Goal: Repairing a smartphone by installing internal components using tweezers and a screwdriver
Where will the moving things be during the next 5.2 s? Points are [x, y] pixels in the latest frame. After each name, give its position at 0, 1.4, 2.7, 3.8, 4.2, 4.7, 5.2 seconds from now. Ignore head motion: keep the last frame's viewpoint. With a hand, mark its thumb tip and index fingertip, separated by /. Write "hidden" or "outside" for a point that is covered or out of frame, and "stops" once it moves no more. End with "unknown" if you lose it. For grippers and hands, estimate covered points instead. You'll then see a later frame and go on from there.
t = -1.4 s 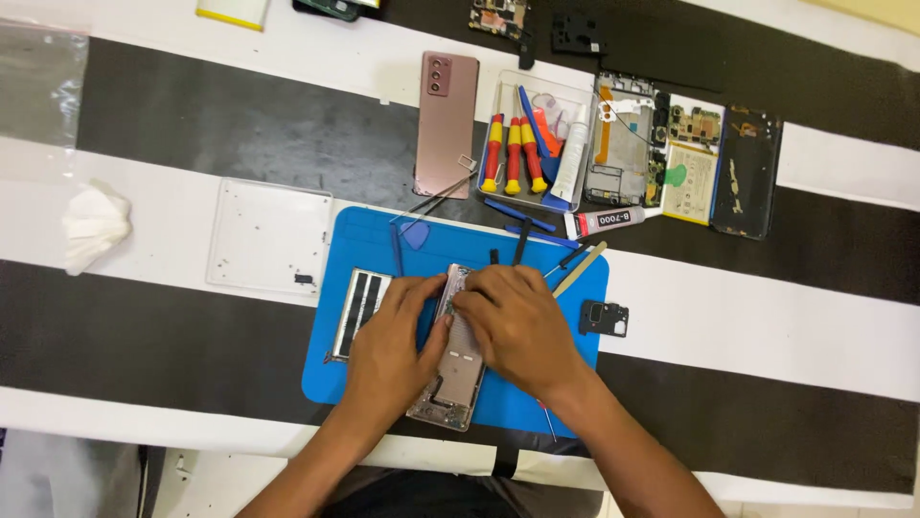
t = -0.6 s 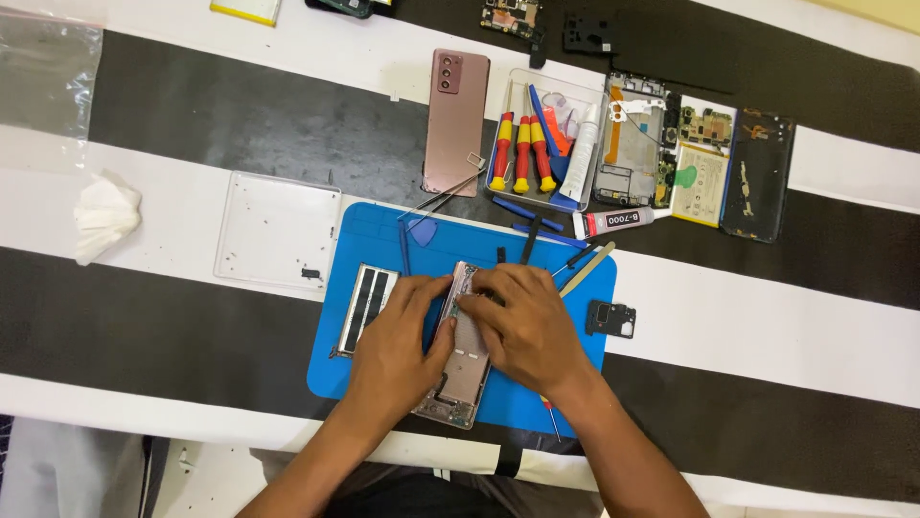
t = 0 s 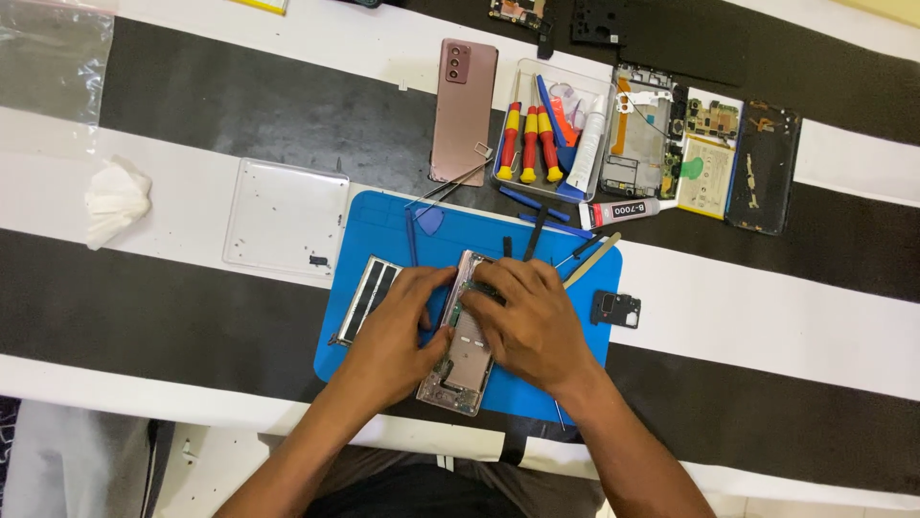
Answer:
left hand: [444, 330]/[452, 271] [443, 373]/[443, 316] [429, 368]/[434, 358] [431, 375]/[444, 336] [442, 360]/[449, 336] [442, 354]/[452, 325] [462, 330]/[467, 292]
right hand: [468, 302]/[467, 300] [468, 327]/[451, 317] [482, 326]/[459, 322] [482, 329]/[469, 325] [479, 329]/[466, 326] [486, 307]/[476, 293] [486, 299]/[472, 284]

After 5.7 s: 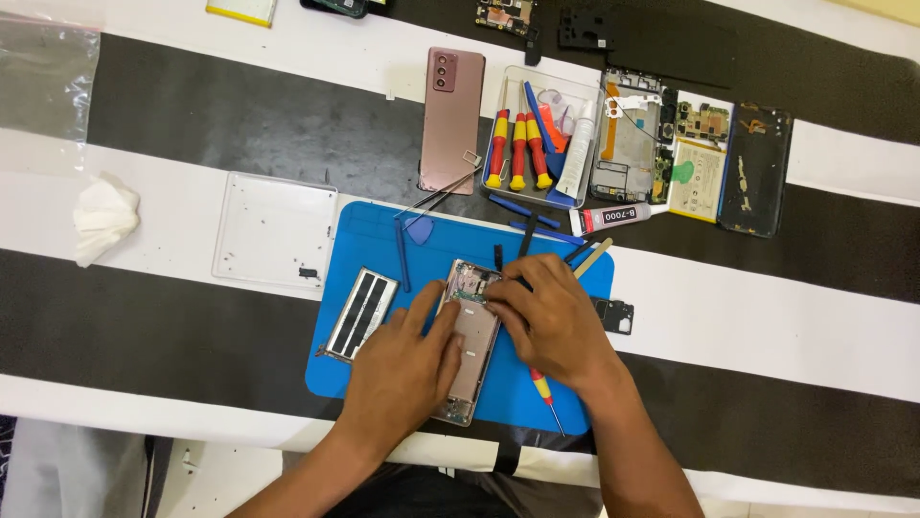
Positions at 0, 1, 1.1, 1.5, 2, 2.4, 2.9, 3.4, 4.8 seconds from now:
left hand: [459, 335]/[457, 303] [472, 331]/[474, 293] [471, 334]/[474, 294] [473, 335]/[476, 295] [471, 337]/[490, 300] [473, 337]/[488, 300] [474, 334]/[494, 303] [462, 321]/[465, 279] [419, 363]/[429, 332]
right hand: [491, 303]/[490, 289] [517, 294]/[518, 276] [508, 295]/[508, 274] [501, 298]/[503, 294] [501, 300]/[510, 311] [510, 291]/[500, 278] [569, 320]/[560, 312] [542, 333]/[539, 316] [497, 354]/[503, 322]

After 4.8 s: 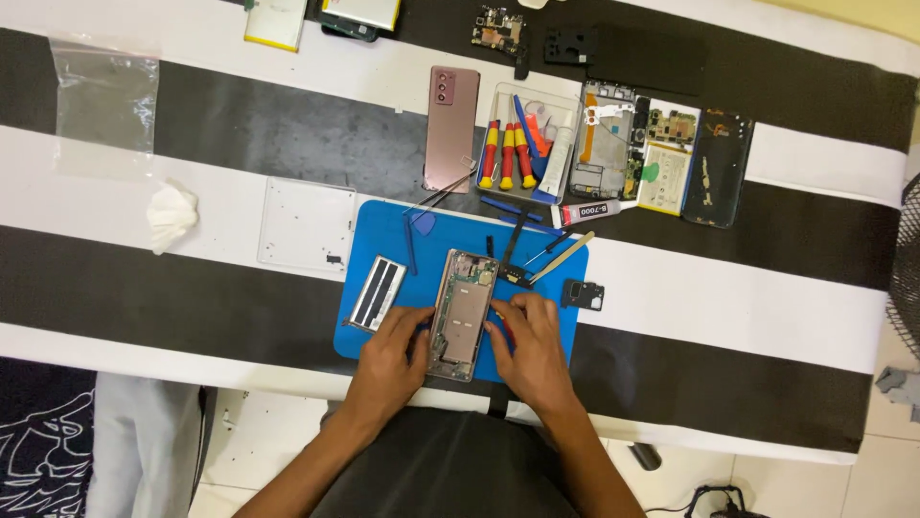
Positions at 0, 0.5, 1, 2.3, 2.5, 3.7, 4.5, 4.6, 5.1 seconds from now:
right hand: [488, 326]/[493, 301] [541, 391]/[541, 361] [562, 478]/[553, 454] [448, 348]/[450, 336] [445, 348]/[447, 341] stops

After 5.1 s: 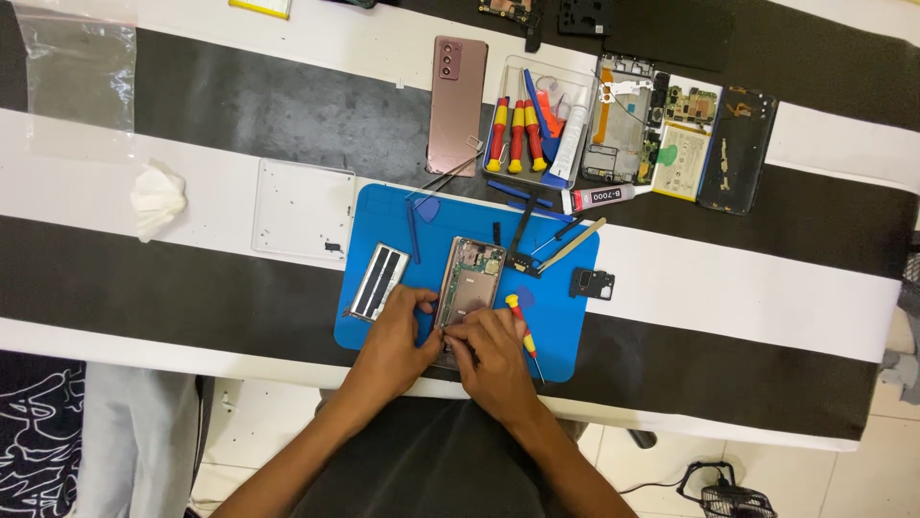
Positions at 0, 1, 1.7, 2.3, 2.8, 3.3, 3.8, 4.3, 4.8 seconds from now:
right hand: [449, 335]/[448, 334] [450, 338]/[448, 336] [450, 339]/[447, 337] [449, 340]/[446, 336] [450, 341]/[451, 337] [513, 333]/[513, 327] [506, 335]/[507, 328] stops

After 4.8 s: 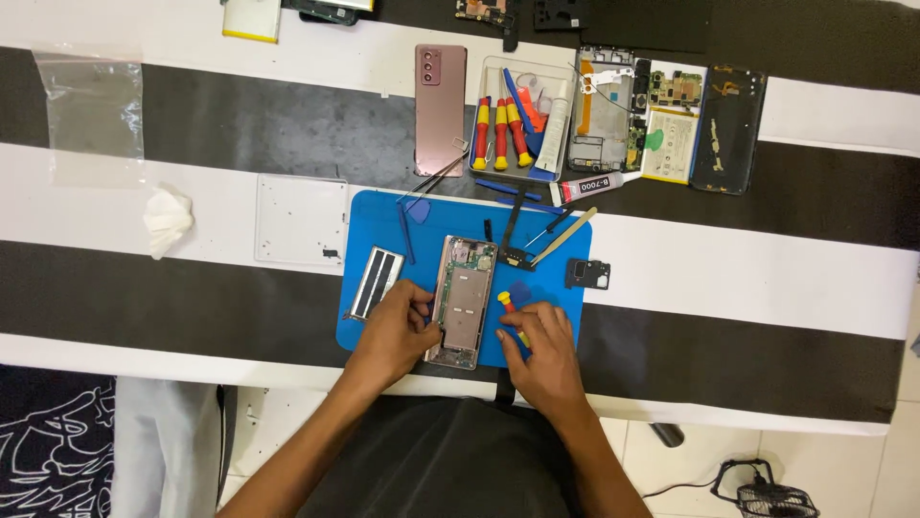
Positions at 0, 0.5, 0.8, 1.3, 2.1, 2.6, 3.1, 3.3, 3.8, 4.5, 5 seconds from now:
red and yellow precision screwdriver: [519, 331] [519, 331] [519, 331] [519, 331] [533, 307] [537, 322] [538, 306] [548, 302] [545, 313] [552, 310] [527, 349]
left hand: [432, 327]/[426, 302] [434, 328]/[425, 302] [434, 334]/[426, 303] [435, 331]/[426, 303] [311, 292]/[315, 283] [242, 255]/[241, 242] [288, 216]/[278, 210] [285, 223]/[286, 219] [270, 226]/[273, 219] [388, 279]/[384, 263] [501, 352]/[520, 334]
right hand: [502, 331]/[501, 323] [503, 330]/[501, 322] [503, 331]/[502, 324] [504, 329]/[501, 323] [526, 323]/[535, 280] [535, 333]/[549, 317] [541, 314]/[557, 298] [552, 310]/[574, 293] [555, 316]/[561, 321] [568, 319]/[574, 322] [563, 354]/[567, 362]

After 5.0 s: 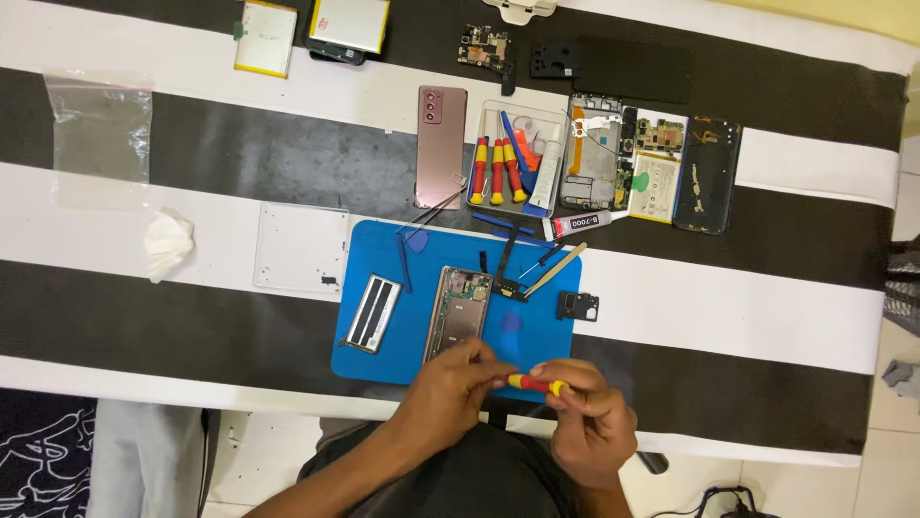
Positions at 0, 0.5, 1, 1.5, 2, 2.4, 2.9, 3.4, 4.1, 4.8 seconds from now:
red and yellow precision screwdriver: [523, 383] [501, 405] [498, 385] [489, 383] [484, 386] [484, 385] [481, 385] [430, 341] stops
left hand: [497, 383]/[515, 366] [462, 404]/[481, 410] [455, 388]/[475, 381] [435, 386]/[468, 376] [434, 387]/[463, 380] [434, 386]/[461, 379] [431, 386]/[458, 381] [415, 341]/[429, 348] [419, 328]/[432, 344] [423, 328]/[433, 342]
right hand: [558, 389]/[562, 397] [540, 406]/[530, 395] [509, 408]/[538, 385] [522, 397]/[523, 375] [509, 406]/[516, 376] [507, 403]/[514, 377] [503, 403]/[516, 374] [492, 310]/[488, 298] [477, 303]/[473, 294] [480, 306]/[471, 293]

